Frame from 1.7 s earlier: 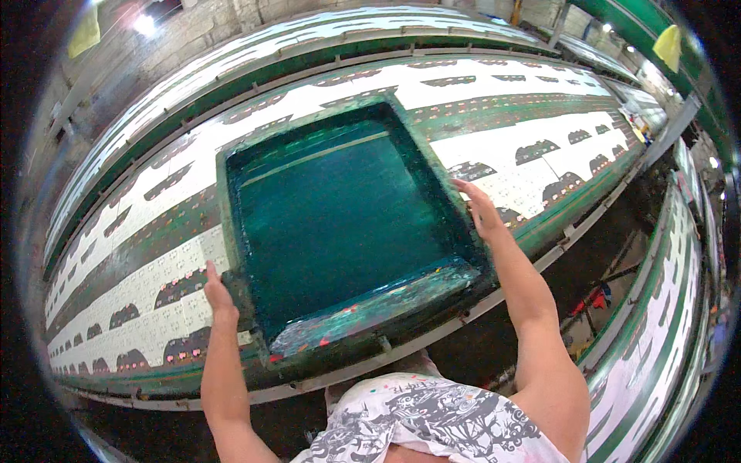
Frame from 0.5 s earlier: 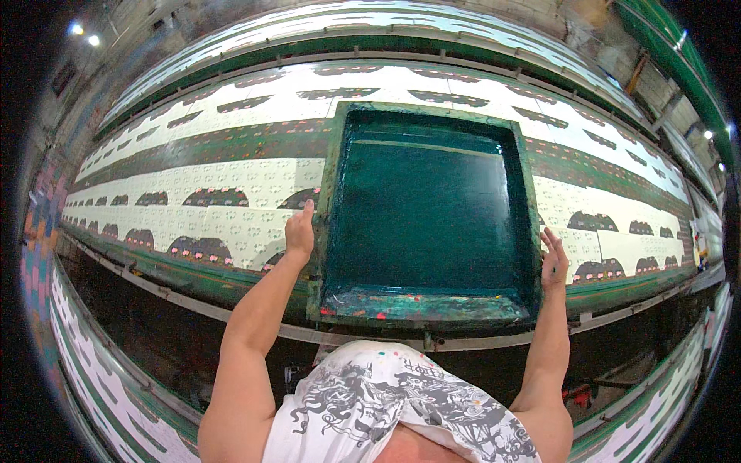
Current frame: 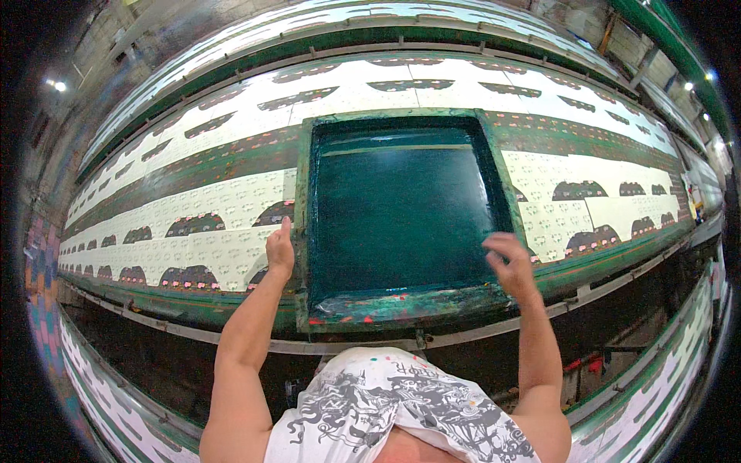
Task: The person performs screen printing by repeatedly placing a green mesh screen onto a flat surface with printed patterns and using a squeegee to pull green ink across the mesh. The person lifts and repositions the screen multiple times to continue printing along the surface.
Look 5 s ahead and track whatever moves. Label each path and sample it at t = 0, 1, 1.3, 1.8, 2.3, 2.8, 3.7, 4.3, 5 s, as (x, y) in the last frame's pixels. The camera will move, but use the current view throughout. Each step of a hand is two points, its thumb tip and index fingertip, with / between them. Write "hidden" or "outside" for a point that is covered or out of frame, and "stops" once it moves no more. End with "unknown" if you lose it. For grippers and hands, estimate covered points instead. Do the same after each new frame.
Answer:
paint-stained squeegee: (411, 306) (418, 289) (419, 301) (412, 238) (404, 159) (405, 145) (422, 269) (424, 300) (418, 304)
left hand: (284, 219)/(289, 244) (312, 220)/(296, 201) (313, 218)/(295, 200) (310, 222)/(289, 207) unknown
right hand: (489, 257)/(487, 243) (438, 301)/(422, 285) (438, 310)/(416, 292) (419, 243)/(404, 230) (410, 162)/(396, 153) (414, 147)/(400, 141) (430, 273)/(417, 265) (412, 318)/(413, 292) (514, 261)/(516, 236)

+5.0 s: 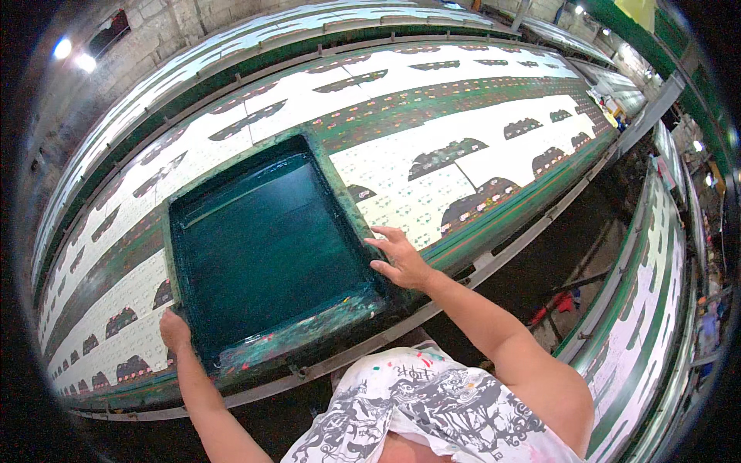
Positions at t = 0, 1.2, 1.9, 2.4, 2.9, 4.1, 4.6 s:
green mesh printing screen: (276, 255) (284, 242) (436, 162) (475, 151) (479, 151) (477, 162) (477, 162)
paint-stained squeegee: (303, 336) (313, 326) (485, 220) (527, 201) (531, 201) (525, 197) (529, 201)
left hand: (168, 307)/(171, 316) (164, 293)/(177, 307) (308, 190)/(334, 201) (395, 176)/(413, 194) (409, 175)/(420, 196) (424, 176)/(408, 163) (428, 171)/(408, 158)
right hand: (373, 266)/(368, 239) (392, 209)/(379, 199) (525, 138)/(510, 135) (553, 135)/(537, 133) (557, 136)/(543, 134) (536, 197)/(525, 192) (539, 201)/(526, 195)

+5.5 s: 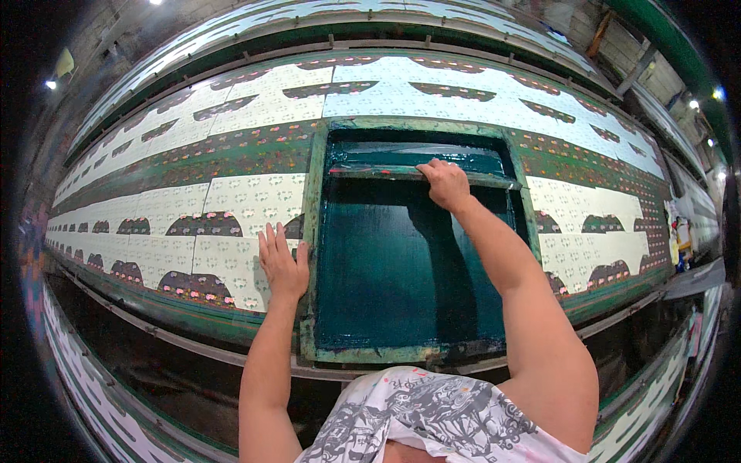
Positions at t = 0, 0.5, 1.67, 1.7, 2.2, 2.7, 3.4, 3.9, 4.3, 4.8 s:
green mesh printing screen: (419, 234) (419, 234) (419, 234) (419, 234) (419, 234) (421, 234) (429, 238) (445, 230) (543, 224) (604, 227)
paint-stained squeegee: (424, 175) (423, 156) (431, 327) (430, 330) (438, 337) (450, 332) (444, 337) (474, 333) (590, 299) (631, 287)
left hand: (302, 244)/(278, 224) (299, 248)/(275, 227) (307, 227)/(285, 209) (307, 227)/(285, 209) (288, 225)/(269, 211) (258, 239)/(254, 245) (266, 240)/(264, 265) (264, 224)/(264, 247) (393, 195)/(417, 222) (549, 219)/(550, 236)
right hand: (432, 178)/(421, 169) (434, 163)/(424, 154) (430, 333)/(426, 318) (425, 338)/(423, 320) (453, 335)/(456, 317) (517, 287)/(526, 261) (536, 277)/(538, 262) (566, 255)/(561, 236) (625, 235)/(614, 221) (648, 241)/(640, 232)

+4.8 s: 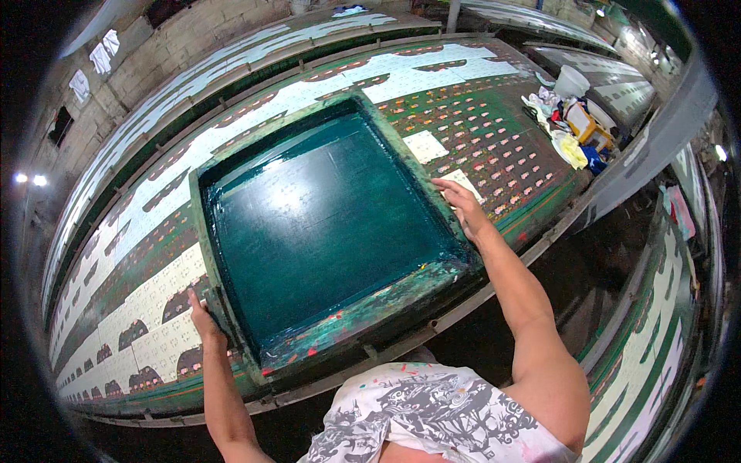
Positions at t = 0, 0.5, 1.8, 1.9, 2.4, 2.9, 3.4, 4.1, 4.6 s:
green mesh printing screen: (326, 229) (364, 219) (358, 224) stops
paint-stained squeegee: (365, 313) (410, 298) (405, 288) (402, 281) (408, 296) (361, 225) (330, 162) (342, 171) (391, 264)
left hand: (187, 289)/(217, 297) (223, 281)/(250, 286) (262, 259)/(251, 254) (262, 258)/(251, 252) (263, 256)/(250, 248) (261, 261)/(246, 257) (256, 271)/(238, 268) (253, 270)/(237, 265) (255, 259)/(240, 254)
right hand: (443, 191)/(431, 183) (484, 184)/(470, 176) (421, 289)/(402, 283) (420, 283)/(400, 279) (423, 297)/(400, 291) (374, 225)/(357, 221) (343, 163)/(328, 162) (349, 176)/(342, 172) (403, 263)/(388, 261)

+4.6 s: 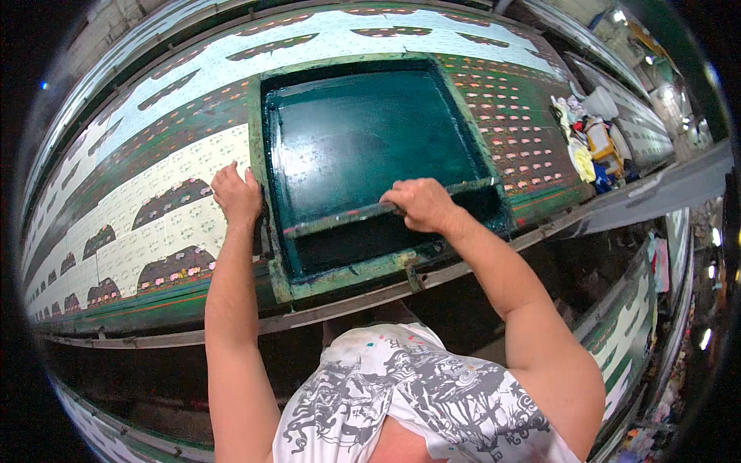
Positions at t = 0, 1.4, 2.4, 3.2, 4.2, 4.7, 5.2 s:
green mesh printing screen: (370, 167) (388, 155) (305, 191) (494, 80) (597, 324) (591, 374) (572, 393)
paint-stained squeegee: (391, 207) (403, 249) (343, 298) (454, 243) (503, 301) (528, 326) (528, 334)
left hand: (249, 171)/(233, 163) (221, 193)/(228, 223) (106, 290)/(111, 279) (209, 73)/(235, 75) (618, 156)/(619, 163) (639, 296)/(624, 307) (617, 342)/(602, 347)
right hand: (403, 210)/(390, 204) (513, 176)/(493, 165) (489, 173)/(446, 155) (648, 279)/(646, 200) outside outside (371, 456)/outside

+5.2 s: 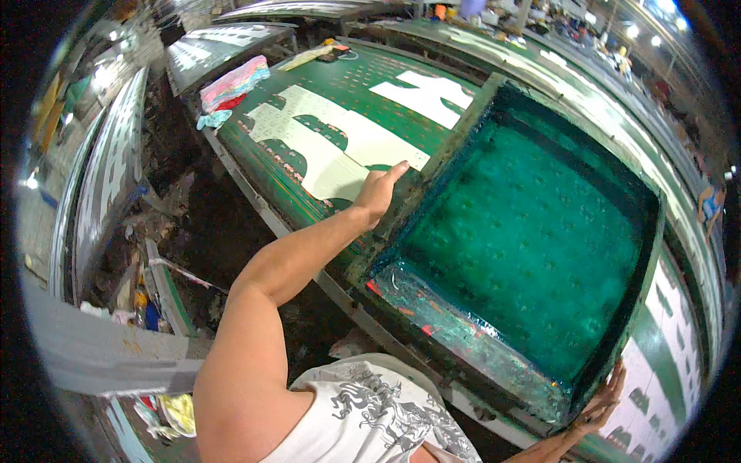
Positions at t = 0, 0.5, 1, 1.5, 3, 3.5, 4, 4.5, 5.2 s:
green mesh printing screen: (523, 249) (514, 245) (471, 208) (392, 146) (347, 150) (351, 154) (350, 160) (340, 154) (340, 154)
paint-stained squeegee: (465, 343) (437, 306) (391, 270) (333, 188) (289, 198) (293, 202) (288, 192) (300, 194) (294, 194)
left hand: (404, 160)/(410, 177) (394, 145)/(404, 165) (351, 118)/(360, 137) (307, 84)/(316, 99) (277, 115)/(279, 126) (283, 118)/(281, 130) (286, 125)/(283, 130) (300, 123)/(303, 112) (302, 122)/(304, 112)
right hand: (618, 402)/(624, 365) (626, 400)/(631, 360) (602, 365)/(604, 323) (512, 239)/(516, 222) (392, 221)/(408, 214) (382, 222)/(410, 224) (284, 213)/(290, 198) (303, 206)/(308, 192) (295, 206)/(299, 187)

